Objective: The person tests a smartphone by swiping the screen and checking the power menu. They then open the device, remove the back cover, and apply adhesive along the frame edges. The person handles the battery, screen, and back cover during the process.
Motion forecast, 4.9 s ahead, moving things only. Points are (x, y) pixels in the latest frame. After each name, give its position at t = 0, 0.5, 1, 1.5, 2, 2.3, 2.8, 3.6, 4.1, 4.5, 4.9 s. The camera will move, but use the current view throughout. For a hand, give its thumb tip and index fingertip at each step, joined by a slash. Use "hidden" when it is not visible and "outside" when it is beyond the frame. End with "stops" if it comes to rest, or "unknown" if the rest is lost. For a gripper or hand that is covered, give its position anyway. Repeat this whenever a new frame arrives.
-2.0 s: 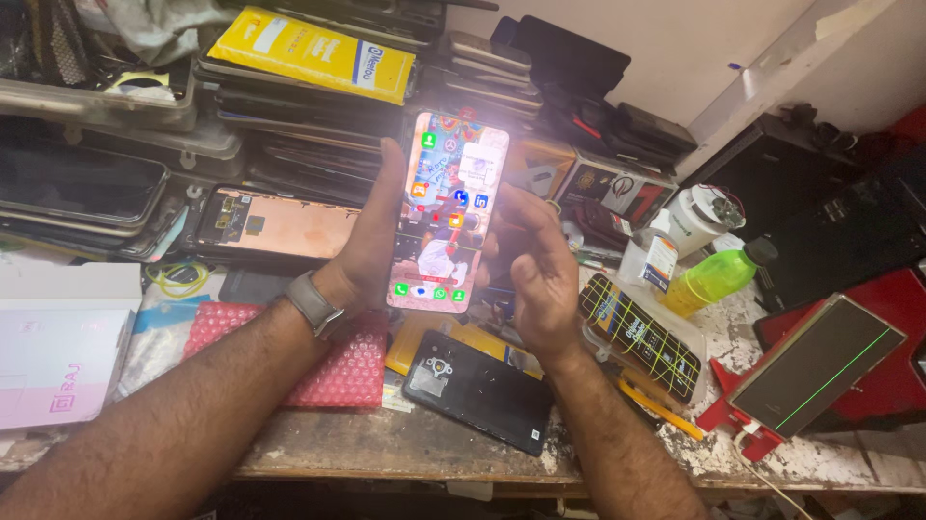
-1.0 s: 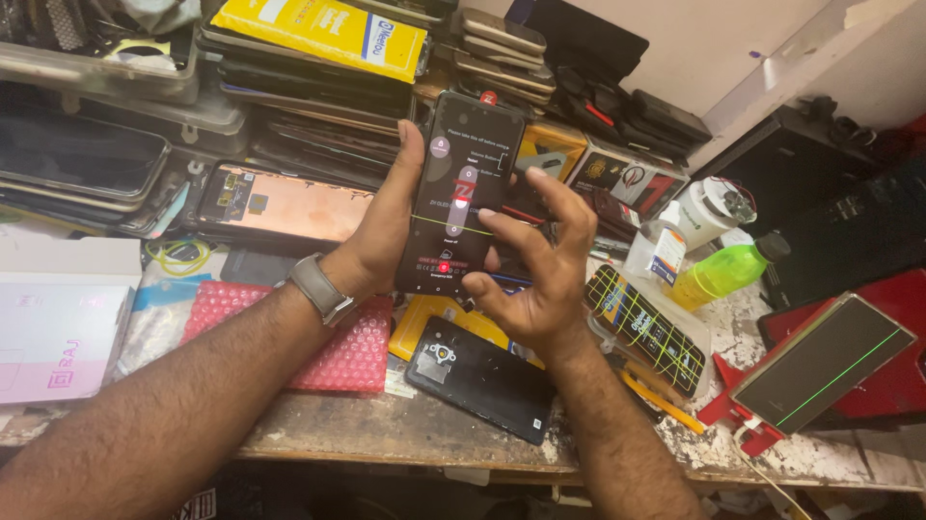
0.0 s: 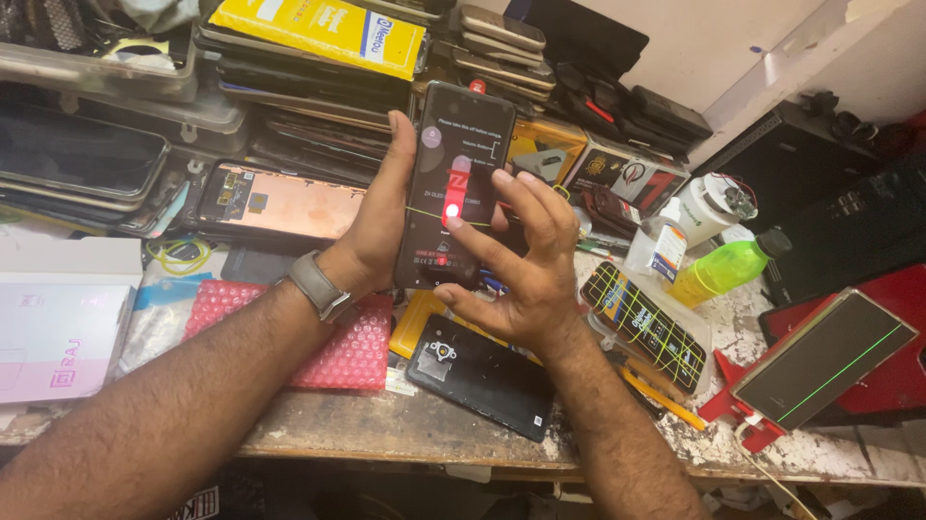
black smartphone with printed screen film: (454, 186) (452, 184) (460, 193) (466, 202) (443, 158) (438, 161) (448, 171) (474, 206) (475, 216) stops
yellow rubber band: (447, 218) (446, 213) (450, 218) (459, 227) (440, 188) (435, 189) (443, 199) (464, 234) (462, 238) stops
left hand: (390, 115)/(496, 160) (385, 109)/(495, 154) (397, 117)/(500, 164) (410, 125)/(511, 168) (361, 81)/(490, 132) (351, 86)/(483, 133) (372, 102)/(487, 141) (419, 137)/(511, 162) (433, 150)/(509, 170) (437, 154)/(517, 183) (421, 140)/(511, 169)
right hand: (432, 290)/(454, 227) (430, 296)/(446, 235) (438, 284)/(460, 227) (463, 264)/(484, 191) (467, 255)/(524, 161) (459, 258)/(518, 162) (462, 258)/(488, 188) (467, 245)/(505, 173) (456, 261)/(487, 186) (483, 232)/(536, 160) (497, 243)/(523, 179)

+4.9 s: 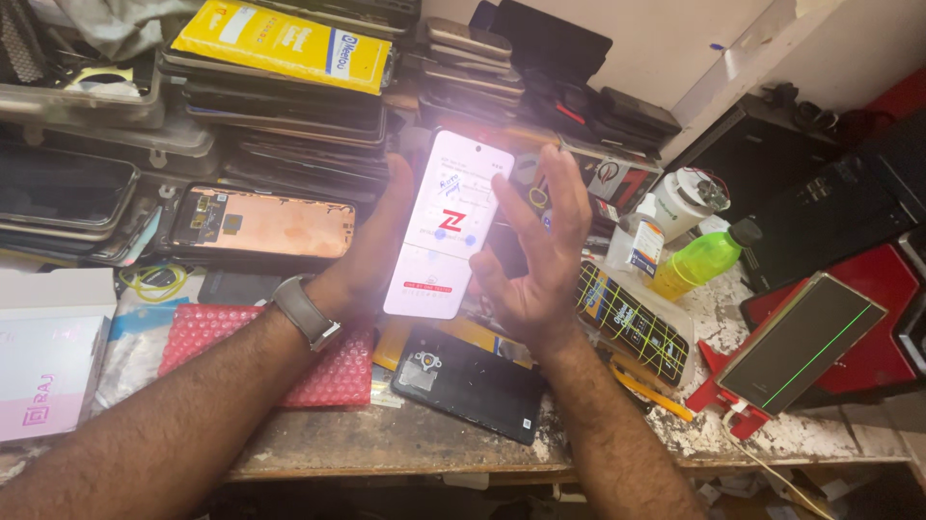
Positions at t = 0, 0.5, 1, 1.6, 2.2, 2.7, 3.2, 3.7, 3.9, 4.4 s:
black smartphone with printed screen film: (447, 225) (455, 238) (455, 233) (455, 226) (442, 207) (445, 210) (445, 211) (446, 213) (439, 205) (444, 214)
yellow rubber band: (438, 253) hidden hidden hidden (437, 236) (438, 240) (438, 240) (439, 242) (432, 234) (438, 243)
left hand: (391, 152)/(486, 175) (413, 170)/(495, 195) (404, 159)/(497, 179) (401, 151)/(498, 186) (379, 129)/(480, 151) (380, 133)/(485, 157) (379, 136)/(488, 170) (387, 131)/(497, 169) (372, 129)/(478, 148) (383, 142)/(491, 165)
right hand: (474, 251)/(496, 185) (452, 263)/(467, 197) (474, 262)/(480, 209) (482, 235)/(526, 158) (483, 279)/(471, 229) (489, 233)/(510, 164) (473, 258)/(504, 171) (477, 256)/(479, 199) (487, 272)/(478, 223) (457, 263)/(464, 210)

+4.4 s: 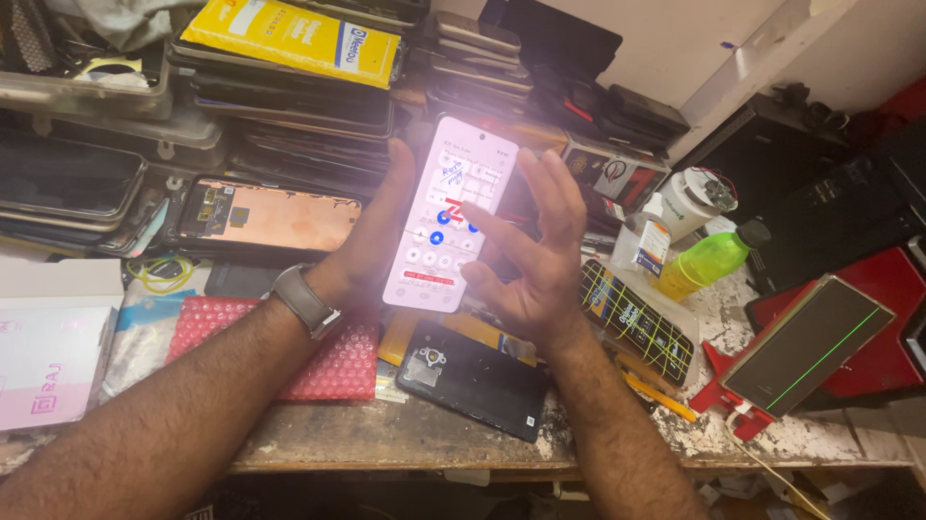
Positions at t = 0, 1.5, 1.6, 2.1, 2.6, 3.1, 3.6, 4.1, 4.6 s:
black smartphone with printed screen film: (449, 214) (449, 209) (446, 207) (446, 203) (444, 198) (423, 179) (417, 170) (422, 174) (439, 190)
yellow rubber band: (441, 243) (440, 240) (439, 238) (439, 234) (440, 230) (423, 206) (417, 199) (422, 201) (435, 218)
left hand: (389, 140)/(496, 165) (384, 133)/(492, 162) (383, 129)/(488, 153) (379, 125)/(486, 155) (373, 123)/(485, 152) (342, 110)/(466, 127) (334, 103)/(459, 131) (335, 110)/(459, 136) (365, 116)/(479, 135)
right hand: (461, 262)/(468, 210) (502, 279)/(485, 218) (494, 284)/(477, 226) (494, 285)/(482, 239) (487, 284)/(480, 244) (465, 290)/(462, 243) (452, 315)/(448, 271) (449, 326)/(450, 277) (464, 271)/(469, 212)

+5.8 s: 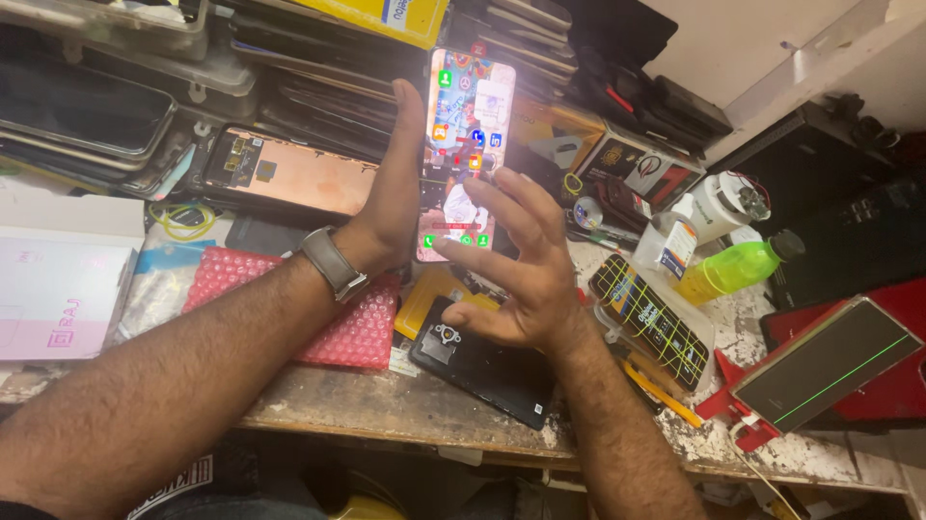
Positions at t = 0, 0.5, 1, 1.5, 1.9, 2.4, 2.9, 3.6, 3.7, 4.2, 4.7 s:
black smartphone with printed screen film: (464, 156) (463, 155) (454, 148) (450, 150) (454, 154) (461, 165) (474, 183) (493, 219) (492, 224) (487, 203) (486, 192)
yellow rubber band: (459, 183) (456, 183) (453, 174) (448, 177) (452, 178) (459, 193) (466, 211) (484, 245) (478, 247) (477, 229) (475, 216)
left hand: (395, 83)/(503, 106) (392, 82)/(500, 105) (377, 80)/(486, 114) (372, 82)/(484, 104) (368, 89)/(477, 100) (385, 97)/(497, 122) (410, 118)/(516, 141) (446, 149)/(519, 164) (456, 153)/(534, 190) (433, 126)/(533, 154) (427, 112)/(532, 136)
right hand: (437, 314)/(440, 248) (431, 310)/(437, 245) (467, 250)/(489, 203) (431, 281)/(449, 212) (419, 295)/(435, 213) (467, 245)/(493, 175) (447, 265)/(472, 192) (461, 261)/(503, 170) (482, 244)/(525, 151) (457, 263)/(482, 179) (433, 293)/(454, 200)

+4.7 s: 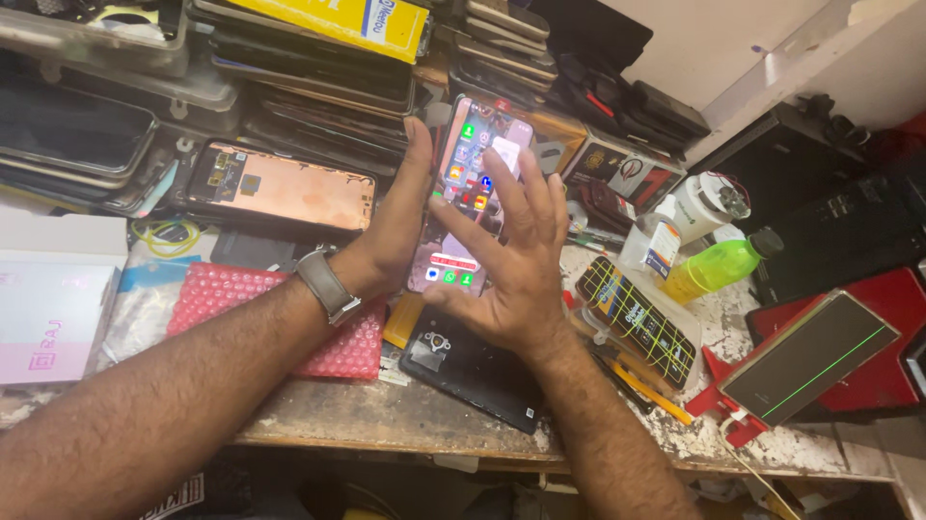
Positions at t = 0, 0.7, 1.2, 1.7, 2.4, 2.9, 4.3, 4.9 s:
black smartphone with printed screen film: (467, 196) (447, 170) (438, 151) (431, 144) (440, 154) (442, 164) (457, 184) (455, 177)
yellow rubber band: (457, 221) (440, 194) (435, 178) (429, 175) (437, 184) (437, 192) (448, 209) (448, 207)
left hand: (406, 119)/(511, 140) (371, 96)/(484, 124) (346, 71)/(479, 125) (329, 66)/(474, 116) (349, 80)/(479, 138) (354, 73)/(491, 129) (388, 96)/(509, 161) (386, 99)/(501, 151)
right hand: (418, 299)/(436, 206) (401, 322)/(410, 237) (498, 227)/(523, 173) (450, 250)/(499, 155) (476, 238)/(492, 156) (499, 230)/(522, 147) (506, 232)/(520, 158) (517, 220)/(521, 154)

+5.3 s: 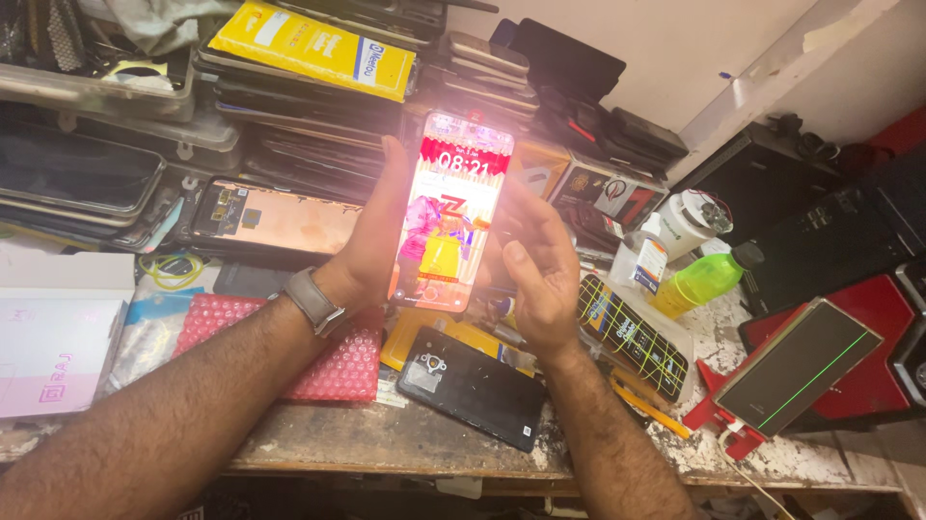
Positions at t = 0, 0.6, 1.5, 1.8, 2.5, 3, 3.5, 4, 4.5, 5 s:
black smartphone with printed screen film: (449, 211) (448, 215) (454, 216) (455, 217) (439, 187) (426, 174) (441, 166) (437, 177) (452, 229) (451, 233)
yellow rubber band: (441, 240) (441, 243) (447, 244) (447, 244) (437, 214) (430, 194) (442, 174) (449, 214) (456, 254) (449, 274)
left hand: (390, 141)/(474, 161) (387, 141)/(476, 184) (388, 145)/(492, 179) (392, 147)/(490, 178) (366, 124)/(480, 170) (353, 109)/(464, 144) (376, 94)/(479, 118) (442, 191)/(432, 160) (444, 199)/(494, 217) (453, 210)/(488, 229)
right hand: (511, 248)/(514, 185) (525, 250)/(512, 193) (459, 274)/(475, 223) (440, 284)/(459, 222) (498, 234)/(511, 212) (487, 230)/(454, 217) (495, 222)/(469, 201) (446, 272)/(453, 226) (460, 264)/(464, 240) (463, 287)/(463, 277)

